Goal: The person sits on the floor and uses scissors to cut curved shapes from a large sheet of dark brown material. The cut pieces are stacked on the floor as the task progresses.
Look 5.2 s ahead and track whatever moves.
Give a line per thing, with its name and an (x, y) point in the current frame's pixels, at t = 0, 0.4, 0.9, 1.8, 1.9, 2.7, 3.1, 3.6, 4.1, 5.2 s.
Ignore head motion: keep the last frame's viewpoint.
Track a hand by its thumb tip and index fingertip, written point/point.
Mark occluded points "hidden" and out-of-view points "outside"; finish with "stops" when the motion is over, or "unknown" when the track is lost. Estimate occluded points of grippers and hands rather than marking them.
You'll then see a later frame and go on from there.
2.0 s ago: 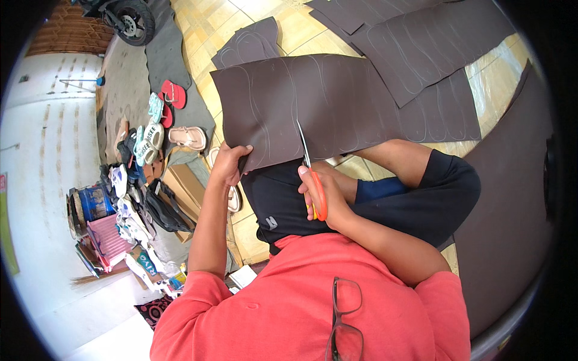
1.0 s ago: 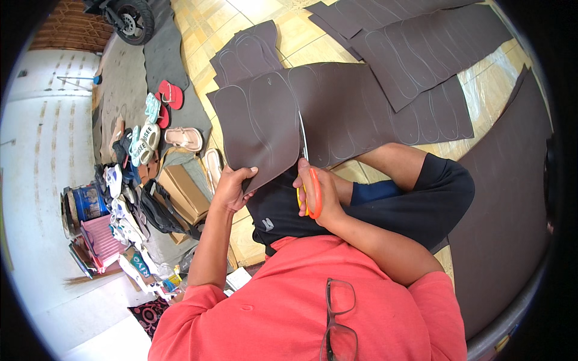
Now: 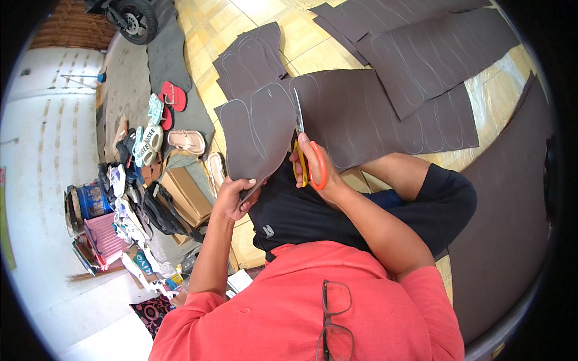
orange and yellow scissors: (303, 142) (303, 134) (305, 127) (381, 155) (382, 154) (373, 164) (310, 206) (294, 193) (297, 196) (297, 186)
brown sheet with sole outlines: (350, 114) (353, 113) (376, 116) (390, 116) (391, 116) (324, 109) (320, 108) (315, 110) (315, 112) (318, 125)
brown cut piece: hidden hidden (240, 144) (238, 61) stops
left hand: (252, 182)/(259, 174) (249, 181)/(256, 175) (240, 189)/(246, 174) (310, 139)/(317, 126) (323, 147)/(326, 137) (242, 144)/(241, 129) (235, 138)/(236, 125) (232, 144)/(231, 130) (234, 148)/(232, 132) (248, 180)/(248, 167)
right hand: (304, 132)/(296, 161) (302, 125)/(301, 155) (300, 121)/(306, 149) (374, 152)/(372, 167) (375, 151)/(371, 166) (368, 160)/(363, 174) (308, 194)/(303, 225) (288, 186)/(288, 211) (292, 188)/(297, 216) (294, 181)/(291, 204)

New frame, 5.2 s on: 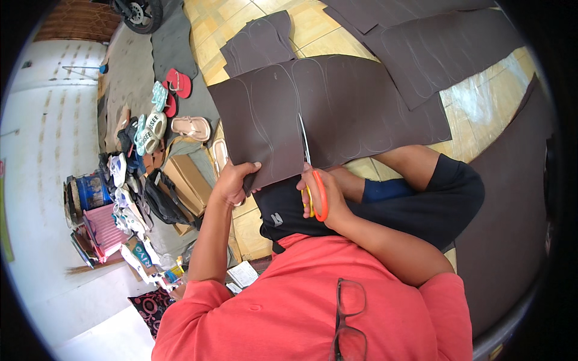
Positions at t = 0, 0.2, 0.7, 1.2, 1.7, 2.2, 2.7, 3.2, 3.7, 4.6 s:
orange and yellow scissors: (309, 171) (308, 169) (304, 158) (305, 144) (306, 137) (304, 122) (360, 134) (390, 147) (386, 152) (359, 163)
brown sheet with sole outlines: (332, 108) (333, 109) (335, 111) (335, 111) (335, 108) (361, 107) (361, 107) (367, 114) (309, 104) (344, 56)
brown cut piece: hidden hidden hidden hidden hidden (247, 139) (222, 64) (257, 46) stops
left hand: (258, 163)/(257, 151) (261, 168)/(261, 156) (262, 174)/(266, 166) (259, 177)/(266, 168) (253, 176)/(262, 168) (248, 187)/(256, 176) (209, 94)/(220, 95) (315, 134)/(317, 120) (224, 137)/(224, 125) (277, 114)/(271, 95)
right hand: (307, 164)/(302, 189) (304, 163)/(299, 188) (302, 149)/(296, 178) (302, 136)/(296, 163) (303, 128)/(304, 157) (300, 115)/(304, 143) (355, 132)/(351, 148) (386, 143)/(380, 159) (380, 149)/(378, 164) (350, 168)/(360, 179)

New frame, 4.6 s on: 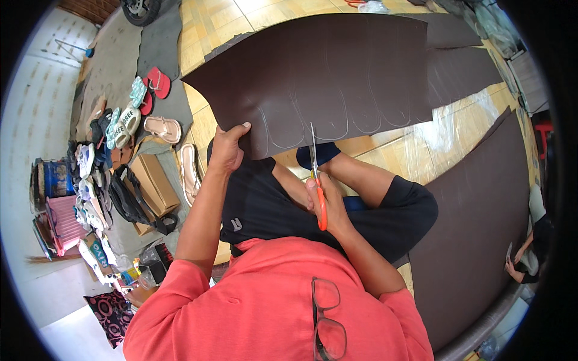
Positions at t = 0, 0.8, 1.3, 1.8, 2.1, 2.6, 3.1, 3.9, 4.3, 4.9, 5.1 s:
orange and yellow scissors: (317, 178) (316, 180) (310, 177) (302, 172) (294, 173) (288, 162) (289, 154) (289, 137) (305, 137) (351, 166) (344, 165)
brown sheet with sole outlines: (316, 81) (328, 103) (317, 118) (300, 128) (300, 133) (299, 135) (300, 133) (324, 122) (325, 124) (323, 128) (332, 128)
brown cut piece: hidden hidden hidden hidden hidden hidden hidden (239, 118) (211, 124) (264, 38) (264, 38)
left hand: (248, 126)/(245, 108) (254, 135)/(254, 117) (258, 148)/(260, 133) (250, 163)/(253, 148) (250, 171)/(253, 159) (246, 176)/(247, 164) (242, 176)/(245, 173) (232, 182)/(236, 177) (215, 170)/(219, 161) (283, 137)/(279, 134) (288, 134)/(293, 129)
right hand: (308, 181)/(317, 192) (313, 180)/(311, 195) (308, 173)/(303, 193) (304, 167)/(294, 192) (285, 175)/(279, 183) (286, 153)/(275, 176) (288, 147)/(280, 172) (285, 128)/(282, 152) (300, 130)/(299, 151) (346, 164)/(339, 177) (340, 162)/(335, 176)

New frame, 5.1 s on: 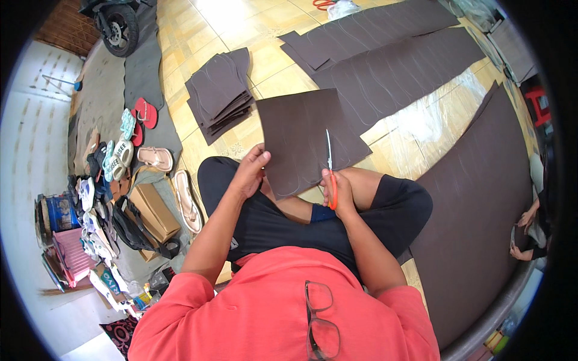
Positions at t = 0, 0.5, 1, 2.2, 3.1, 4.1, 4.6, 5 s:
orange and yellow scissors: (331, 172) (324, 179) (306, 184) (311, 187) (320, 181) (313, 187) (311, 190) (307, 187)
brown sheet with sole outlines: (307, 141) (270, 108) (247, 87) (281, 119) (305, 136) (294, 153) (281, 164) (277, 166)
left hand: (270, 152)/(274, 145) (240, 146)/(240, 136) (217, 142)/(210, 124) (242, 164)/(239, 147) (266, 183)/(264, 163) (244, 157)/(244, 145) (237, 163)/(238, 151) (232, 167)/(234, 156)
right hand: (325, 170)/(323, 184) (316, 181)/(320, 194) (297, 190)/(309, 197) (304, 190)/(303, 200) (309, 183)/(305, 188) (305, 186)/(304, 198) (305, 189)/(307, 205) (301, 186)/(303, 202)

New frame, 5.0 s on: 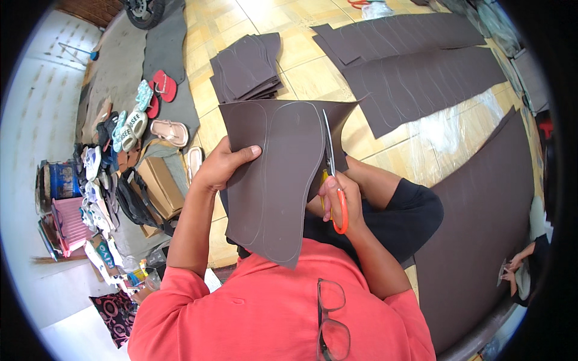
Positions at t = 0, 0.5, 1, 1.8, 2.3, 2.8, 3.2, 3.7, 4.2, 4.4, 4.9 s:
orange and yellow scissors: (333, 178) (323, 149) (391, 184) (388, 180) (387, 180) (384, 180) (382, 179) (392, 181) (384, 180) stops
brown sheet with sole outlines: (303, 153) (321, 120) (310, 121) (317, 123) (302, 99) (244, 59) stops
brown cut piece: hidden (251, 156) (245, 65) (245, 65) (245, 65) hidden hidden hidden hidden hidden hidden
long brown sheet with sole outlines: (423, 85) (423, 85) (423, 85) (423, 85) (423, 85) (423, 85) (431, 79) (428, 91) (352, 106) (354, 106) (361, 105)
left hand: (259, 148)/(260, 136) (233, 135)/(234, 125) (299, 124)/(282, 114) (325, 144)/(294, 138) (283, 109)/(275, 98) (278, 68)/(266, 59) (375, 119)/(369, 128) (354, 130)/(357, 131) (228, 161)/(230, 149) (250, 147)/(250, 141) (292, 144)/(271, 142)
right hand: (328, 176)/(326, 193) (319, 145)/(316, 164) (394, 180)/(381, 192) (389, 176)/(377, 188) (389, 176)/(377, 188) (382, 178)/(374, 185) (380, 176)/(371, 185) (392, 180)/(379, 186) (381, 176)/(373, 185) (377, 176)/(372, 186) (375, 177)/(371, 188)

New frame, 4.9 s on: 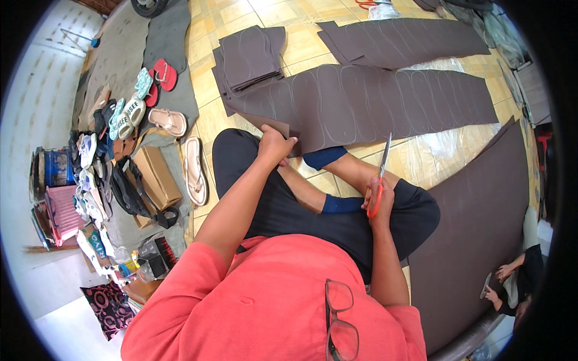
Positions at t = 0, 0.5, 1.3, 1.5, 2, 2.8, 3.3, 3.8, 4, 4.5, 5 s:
orange and yellow scissors: (379, 180) (371, 181) (306, 202) (307, 202) (291, 191) (285, 183) (289, 178) (289, 174) (293, 177) (292, 171) (288, 165)
long brown sheet with sole outlines: (363, 105) (336, 114) (335, 119) (335, 121) (330, 107) (328, 110) (330, 110) (327, 113) (327, 112) (316, 109) (313, 106)
left hand: (292, 139)/(271, 136) (226, 168)/(225, 159) (225, 174)/(225, 163) (229, 176)/(225, 162) (218, 154)/(209, 136) (220, 166)/(215, 151) (233, 161)/(235, 149) (252, 165)/(251, 152) (250, 165)/(249, 153) (245, 168)/(244, 154) (244, 176)/(251, 165)
right hand: (374, 177)/(369, 187) (363, 178)/(359, 188) (304, 195)/(303, 221) (306, 194)/(304, 221) (290, 184)/(284, 210) (283, 173)/(277, 199) (287, 171)/(283, 196) (287, 167)/(283, 192) (292, 168)/(288, 194) (289, 164)/(290, 188) (280, 159)/(282, 177)

